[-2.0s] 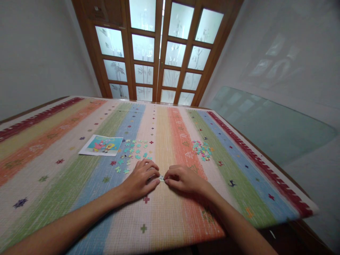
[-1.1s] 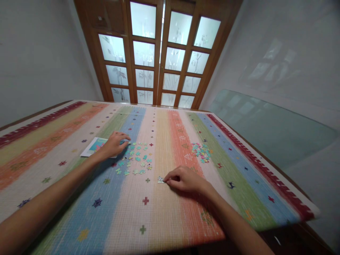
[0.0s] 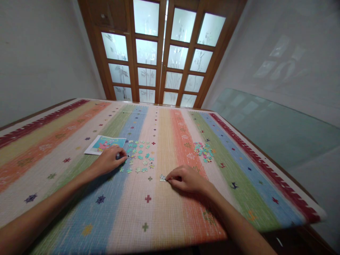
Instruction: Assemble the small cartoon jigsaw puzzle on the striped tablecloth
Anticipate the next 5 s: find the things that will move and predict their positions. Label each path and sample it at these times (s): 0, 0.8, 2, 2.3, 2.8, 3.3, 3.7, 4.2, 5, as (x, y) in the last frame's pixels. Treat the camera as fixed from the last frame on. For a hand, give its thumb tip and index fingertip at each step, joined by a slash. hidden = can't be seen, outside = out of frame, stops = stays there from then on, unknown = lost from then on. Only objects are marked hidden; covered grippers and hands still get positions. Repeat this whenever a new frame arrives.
dark-patterned puzzle piece: (151, 166) (151, 166) (168, 173) (169, 178) (168, 179) (168, 179) (168, 179) (168, 180) hidden
left hand: (126, 157)/(125, 159) (127, 156)/(125, 157) (160, 178)/(161, 179) (160, 178)/(160, 181) (160, 179)/(160, 181) (160, 179)/(160, 182) (161, 179)/(161, 183) (161, 180)/(160, 183) (145, 170)/(143, 171)
right hand: (173, 182)/(166, 185) (173, 178)/(168, 179) (170, 174)/(168, 176) (172, 177)/(169, 178) (171, 182)/(169, 181) (173, 182)/(169, 180) (172, 182)/(169, 181) (173, 182)/(170, 184) (170, 182)/(168, 182)

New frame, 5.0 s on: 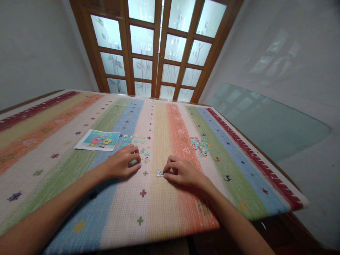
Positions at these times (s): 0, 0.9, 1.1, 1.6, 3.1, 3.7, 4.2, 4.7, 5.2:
yellow-green puzzle piece: hidden (150, 164) (150, 168) (149, 170) (155, 173) stops
left hand: (140, 165)/(138, 166) (148, 166)/(149, 165) (147, 169)/(152, 171) (151, 172)/(148, 173) (156, 174)/(154, 176) (156, 175)/(155, 176) (153, 173)/(154, 170) (128, 151)/(127, 153) (128, 152)/(127, 154)
right hand: (166, 176)/(163, 176) (167, 176)/(165, 176) (168, 176)/(165, 176) (167, 176)/(165, 176) (166, 176)/(165, 176) (165, 175)/(162, 176) (162, 177)/(156, 177) stops

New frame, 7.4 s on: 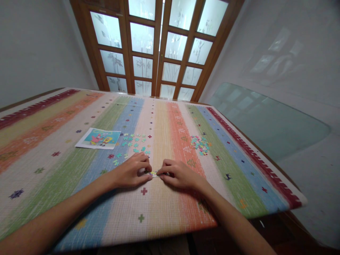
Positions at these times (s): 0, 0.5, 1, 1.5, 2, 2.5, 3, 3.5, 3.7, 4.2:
left hand: (152, 177)/(150, 176) (151, 176)/(150, 176) (151, 175)/(151, 174) (148, 177)/(151, 175) (148, 175)/(150, 175) (149, 175)/(150, 175) (135, 149)/(137, 150) (124, 141)/(125, 142) (124, 143)/(126, 144) (139, 157)/(140, 157)
right hand: (162, 176)/(156, 178) (162, 177)/(156, 178) (162, 176)/(157, 178) (158, 179)/(152, 176) (156, 179)/(151, 179) (168, 176)/(166, 172) stops

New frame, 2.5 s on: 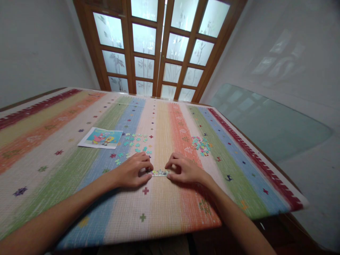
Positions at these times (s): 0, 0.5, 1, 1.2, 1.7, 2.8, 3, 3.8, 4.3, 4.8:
left hand: (151, 175)/(151, 175) (137, 148)/(138, 150) (125, 140)/(126, 142) (126, 142)/(128, 144) (141, 157)/(142, 157) (148, 167)/(147, 170) (148, 171)/(147, 173) (152, 173)/(149, 175) (151, 174)/(146, 177) (150, 177)/(149, 177)

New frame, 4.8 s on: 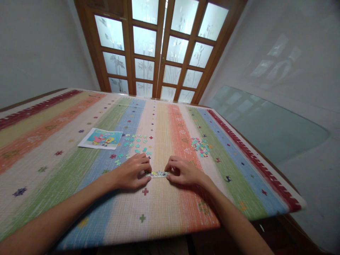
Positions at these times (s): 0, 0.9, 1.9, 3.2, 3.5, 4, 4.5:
left hand: (150, 178)/(149, 178) (152, 177)/(149, 177) (127, 143)/(131, 144) (121, 143)/(126, 141) (122, 143)/(126, 142) (124, 146)/(128, 147) (132, 166)/(130, 162)

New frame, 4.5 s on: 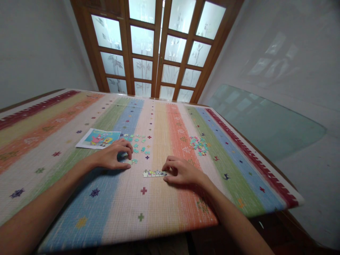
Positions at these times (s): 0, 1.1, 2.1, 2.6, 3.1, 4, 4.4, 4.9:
teal puzzle piece: hidden (149, 172) (160, 171) (166, 171) (166, 171) (169, 172) stops
left hand: (130, 166)/(128, 162) (148, 172)/(148, 175) (149, 172)/(151, 170) (149, 174)/(149, 174) stops
right hand: (166, 180)/(165, 176) (162, 181)/(161, 177) (163, 175)/(162, 175) (170, 173)/(167, 172) (169, 173)/(166, 174) (169, 178)/(169, 174) (173, 177)/(167, 176) (173, 176)/(167, 176)

